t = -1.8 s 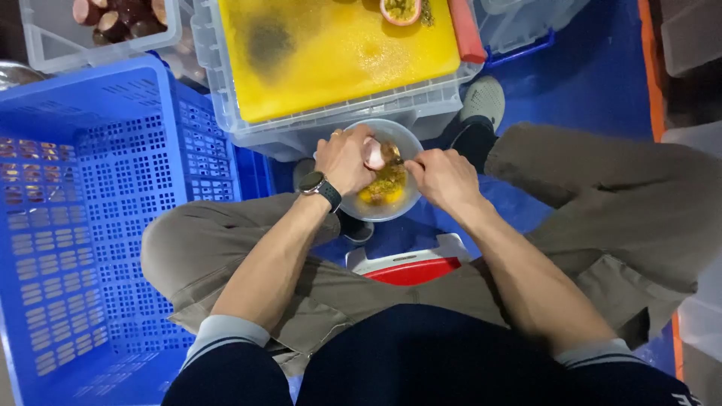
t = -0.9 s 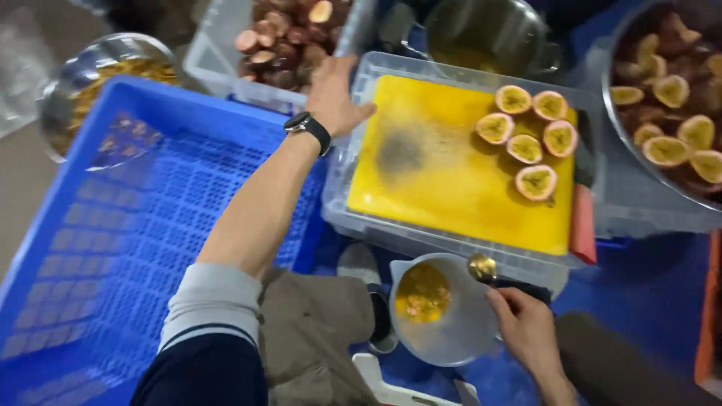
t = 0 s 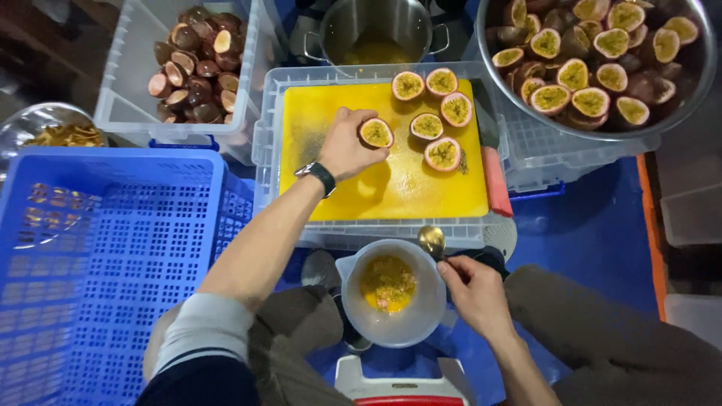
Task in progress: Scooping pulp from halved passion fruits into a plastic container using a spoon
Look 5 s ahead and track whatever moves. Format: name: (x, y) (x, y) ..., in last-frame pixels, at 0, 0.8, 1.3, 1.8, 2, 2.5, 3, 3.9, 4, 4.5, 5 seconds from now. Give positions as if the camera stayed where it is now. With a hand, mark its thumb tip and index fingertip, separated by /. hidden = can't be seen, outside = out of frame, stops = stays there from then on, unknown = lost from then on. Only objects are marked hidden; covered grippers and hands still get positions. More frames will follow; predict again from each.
metal spoon: (434, 247) (414, 273) (407, 281) (410, 279) (409, 275) (402, 285) (405, 284) stops
passion fruit half: (376, 134) (402, 266) (397, 272) (397, 272) (398, 267) (392, 274) (397, 279) (396, 274) (398, 274) (400, 279) (405, 280)
left hand: (386, 152)/(375, 119) (407, 291)/(400, 245) (394, 290)/(397, 254) (380, 265)/(389, 255) (380, 267)/(391, 250) (382, 276)/(386, 259) (386, 286)/(388, 263) (385, 268)/(396, 254) (389, 269)/(400, 256) (400, 263)/(399, 260) (401, 256)/(399, 261)
right hand: (442, 270)/(442, 265) (427, 286)/(426, 302) (418, 289)/(418, 304) (422, 293)/(418, 304) (422, 290)/(418, 298) (419, 297)/(421, 302) (419, 293)/(424, 304) (414, 288)/(412, 307) (418, 294)/(413, 314) (418, 288)/(414, 309) (418, 293)/(414, 307)

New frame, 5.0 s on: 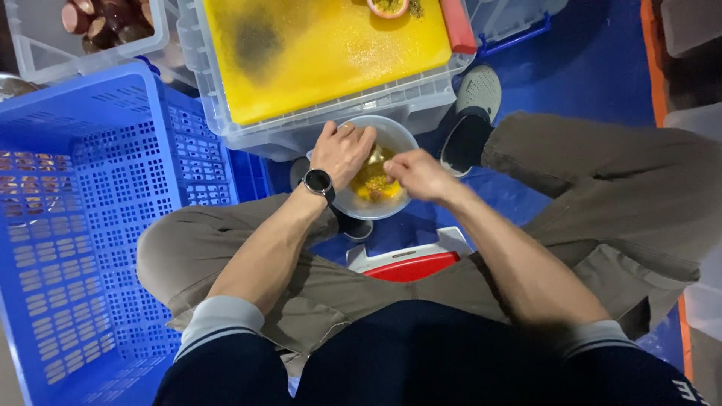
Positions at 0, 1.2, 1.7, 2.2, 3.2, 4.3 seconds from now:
metal spoon: (379, 159) (380, 156) (385, 158) (392, 154) (398, 147) (388, 129)
passion fruit half: (369, 153) (363, 150) (360, 152) (363, 151) (122, 3) hidden
left hand: (365, 137)/(363, 141) (363, 164)/(356, 148) (368, 178)/(360, 142) (381, 169)/(367, 150) (154, 20)/outside (341, 21)/outside
right hand: (390, 169)/(391, 185) (393, 165)/(396, 179) (402, 162)/(412, 177) (407, 160)/(409, 174) (417, 163)/(419, 157) (404, 146)/(403, 142)

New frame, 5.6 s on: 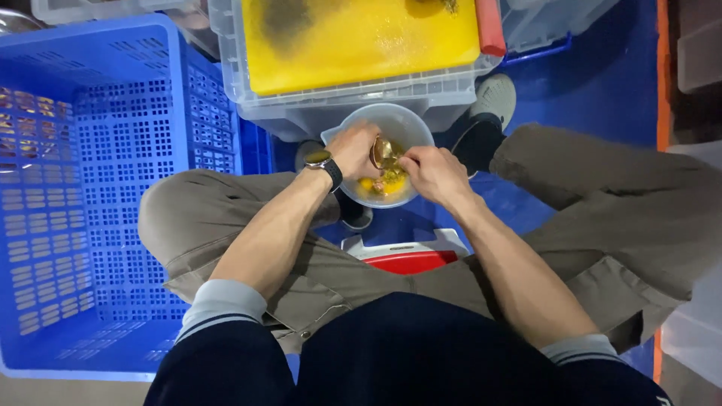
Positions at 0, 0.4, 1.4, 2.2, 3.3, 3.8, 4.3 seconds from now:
left hand: (376, 173)/(375, 143) (371, 174)/(370, 141) (370, 151)/(369, 144) (373, 152)/(370, 137) (380, 132)/(380, 132) (362, 144)/(367, 137) (376, 155)/(365, 144)

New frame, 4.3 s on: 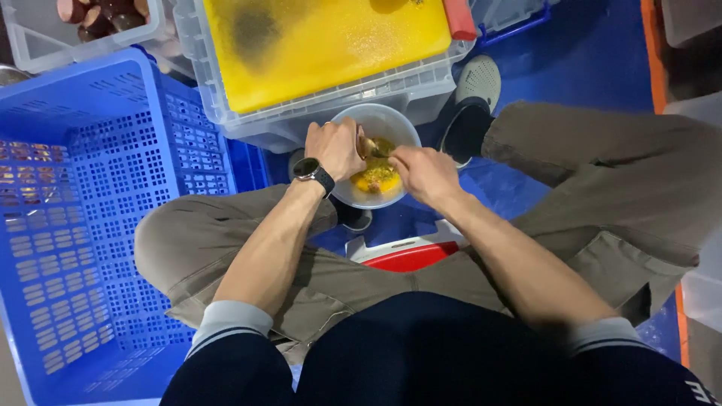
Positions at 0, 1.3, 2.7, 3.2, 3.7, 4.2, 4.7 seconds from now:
metal spoon: (377, 152) (381, 148) (403, 131) (390, 128) (385, 118) (370, 135) (375, 158)
passion fruit half: (362, 142) (364, 144) outside hidden hidden hidden hidden
passion fruit half: hidden hidden outside outside (306, 12) (344, 139) (363, 157)
left hand: (363, 153)/(351, 143) (365, 159)/(359, 128) (156, 11)/outside outside (328, 56)/(316, 1) (360, 168)/(356, 118) (359, 179)/(364, 150)
right hand: (394, 158)/(396, 166) (398, 157)/(397, 164) (415, 151)/(419, 153) (401, 150)/(400, 154) (403, 134)/(398, 143) (391, 148)/(390, 163) (385, 165)/(389, 177)

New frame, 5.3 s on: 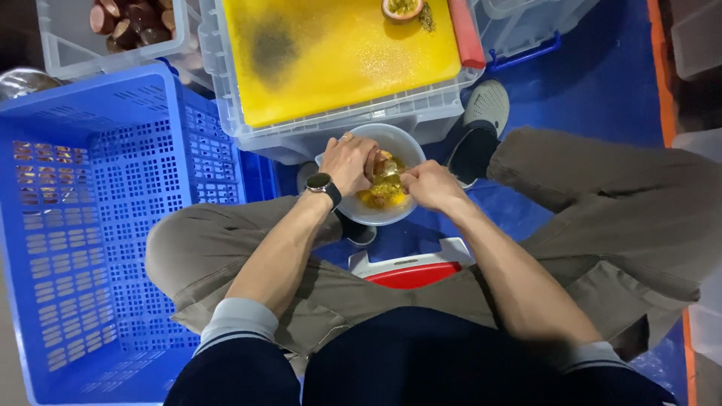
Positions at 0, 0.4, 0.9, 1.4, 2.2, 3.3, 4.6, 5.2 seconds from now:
metal spoon: (390, 170) (390, 162) (394, 166) (395, 166) (394, 165) (395, 164) (409, 162) (408, 162)
passion fruit half: (373, 162) (377, 161) (378, 157) (386, 161) (379, 158) (384, 155) (397, 154) (401, 153)
left hand: (366, 180)/(372, 153) (374, 173)/(377, 153) (379, 160)/(383, 149) (376, 160)/(384, 151) (373, 173)/(373, 152) (382, 150)/(378, 146) (400, 144)/(396, 140) (400, 144)/(397, 143)
right hand: (405, 180)/(404, 190) (405, 167)/(405, 179) (410, 174)/(405, 190) (403, 175)/(407, 186) (406, 177)/(409, 186) (408, 172)/(407, 191) (420, 161)/(416, 182) (417, 165)/(416, 186)

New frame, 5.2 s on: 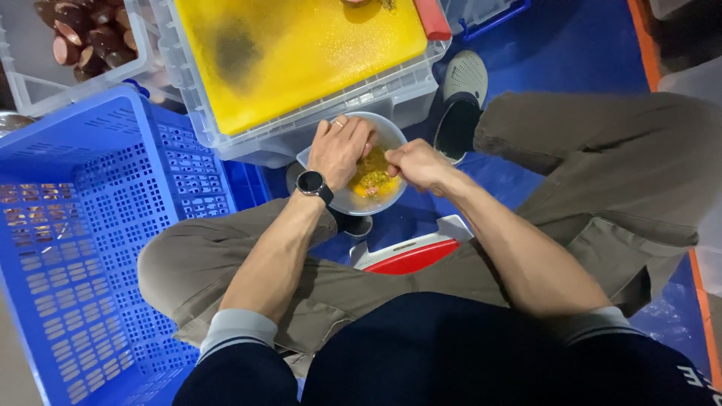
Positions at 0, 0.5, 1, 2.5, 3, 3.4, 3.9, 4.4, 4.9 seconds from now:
metal spoon: (380, 153) (382, 156) (381, 151) (392, 180) (391, 176) (375, 193) (375, 179) (356, 147) (354, 156)
passion fruit half: (365, 147) (364, 145) (362, 146) (266, 106) hidden hidden hidden hidden hidden
passion fruit half: (357, 1) (357, 1) (357, 1) (357, 1) (357, 1) (357, 1) (309, 71) (333, 145) (349, 154)
left hand: (369, 137)/(365, 136) (364, 135)/(363, 130) (363, 138)/(359, 128) (271, 120)/(243, 89) (148, 55)/(87, 16) (346, 65)/outside (328, 97)/(293, 54) (356, 170)/(333, 130) (366, 178)/(349, 145)
right hand: (390, 156)/(391, 176) (397, 162)/(401, 180) (400, 159)/(404, 166) (409, 191)/(420, 189) (412, 185)/(416, 182) (397, 197)/(401, 198) (397, 185)/(400, 189) (379, 157)/(377, 158) (376, 159)/(379, 159)

